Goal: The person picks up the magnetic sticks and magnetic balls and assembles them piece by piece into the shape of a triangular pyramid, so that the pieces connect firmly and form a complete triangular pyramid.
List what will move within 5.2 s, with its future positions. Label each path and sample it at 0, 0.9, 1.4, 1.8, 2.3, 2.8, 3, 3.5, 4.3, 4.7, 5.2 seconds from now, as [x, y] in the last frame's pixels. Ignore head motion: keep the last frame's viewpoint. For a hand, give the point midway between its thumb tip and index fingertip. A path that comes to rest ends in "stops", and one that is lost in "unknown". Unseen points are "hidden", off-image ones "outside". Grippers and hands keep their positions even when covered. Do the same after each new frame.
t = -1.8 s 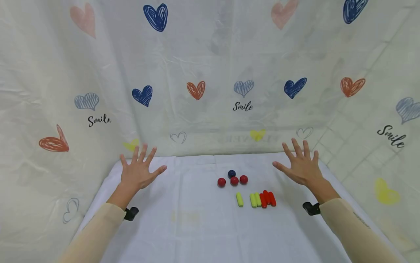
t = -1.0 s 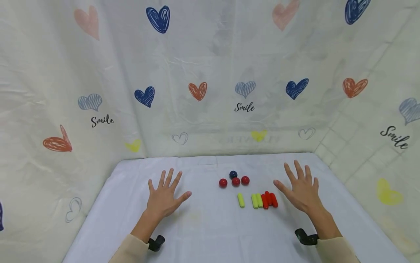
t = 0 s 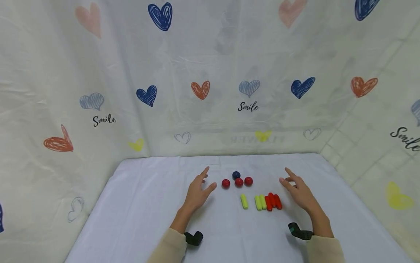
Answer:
red magnetic ball: [226, 184] [226, 184] [225, 183] [222, 185] [214, 186] [210, 188] [210, 188] [211, 188] [213, 191] [212, 194] [207, 197]
red magnetic stick: [278, 202] [278, 202] [282, 196] [281, 195] [278, 189] [262, 186] [252, 188] [231, 189] [224, 193] [223, 195] [218, 198]
left hand: [218, 175] [232, 182] [233, 183] [230, 184] [222, 186] [218, 189] [218, 189] [219, 188] [221, 191] [220, 195] [217, 200]
right hand: [289, 174] [282, 201] [287, 198] [287, 196] [285, 190] [267, 188] [258, 189] [237, 191] [229, 195] [229, 196] [236, 190]

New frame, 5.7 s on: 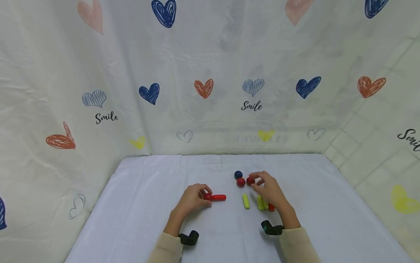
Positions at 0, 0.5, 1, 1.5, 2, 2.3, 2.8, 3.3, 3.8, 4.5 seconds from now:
red magnetic ball: [251, 181] [250, 181] [252, 183] [253, 184] [253, 181] [252, 180] [243, 184] [234, 190] [229, 193] [226, 192]
right hand: [257, 181] [255, 184] [257, 185] [259, 185] [258, 179] [255, 180] [247, 185] [237, 190] [232, 194] [231, 194]

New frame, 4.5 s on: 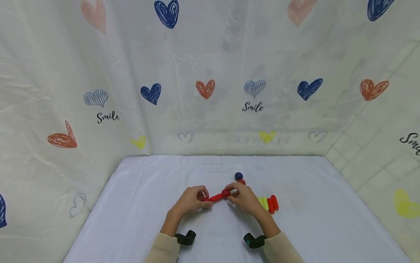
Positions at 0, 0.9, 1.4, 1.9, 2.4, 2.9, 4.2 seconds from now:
red magnetic ball: [205, 200] [205, 210] stops
red magnetic ball: [226, 194] [218, 192] [217, 192] [208, 188] stops
red magnetic stick: [216, 198] [212, 200] [211, 200] [206, 198] stops
red magnetic stick: [275, 202] [275, 202] [275, 202] [275, 202] [275, 202] [277, 199] [255, 189]
left hand: [216, 202] [217, 199] [217, 197] [213, 192] stops
right hand: [231, 195] [237, 188] [264, 176] [278, 181] [280, 201] [283, 199] [260, 189]

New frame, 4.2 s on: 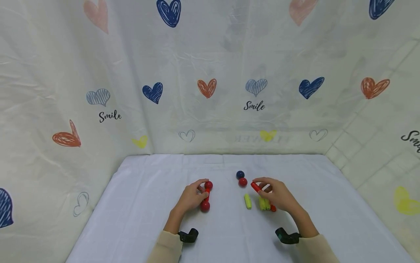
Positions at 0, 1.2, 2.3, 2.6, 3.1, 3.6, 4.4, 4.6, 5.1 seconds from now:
red magnetic ball: [205, 207] [206, 208] [212, 211] [216, 213] [222, 213] [222, 213] [224, 211] stops
red magnetic stick: [207, 196] [207, 197] [211, 200] [213, 201] stops
red magnetic stick: [257, 188] [219, 192] stops
right hand: [262, 188] [223, 192] [223, 194] [225, 193] [225, 193] [232, 186] [267, 176] [274, 183] [278, 193]

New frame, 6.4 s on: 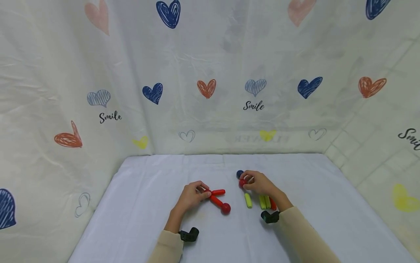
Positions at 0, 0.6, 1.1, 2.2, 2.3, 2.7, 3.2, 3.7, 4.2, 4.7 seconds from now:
red magnetic ball: [243, 183] [240, 184] [232, 188] [227, 189] stops
right hand: [248, 184] [245, 185] [236, 189] [245, 186] [250, 185] [271, 186] [279, 195] stops

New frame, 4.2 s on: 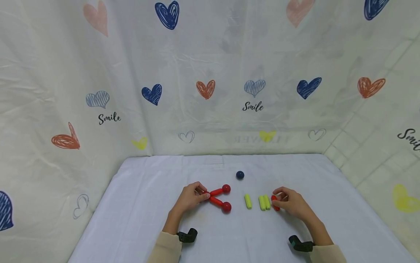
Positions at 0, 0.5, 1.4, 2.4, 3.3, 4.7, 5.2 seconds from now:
red magnetic ball: [226, 189] [226, 189] [226, 189] [226, 188] [226, 188] [222, 183] [220, 182]
red magnetic stick: [276, 202] [276, 199] [239, 190] [227, 196] [226, 199] [225, 193] [224, 190]
right hand: [279, 199] [280, 196] [243, 187] [232, 192] [232, 197] [272, 195] [272, 200]

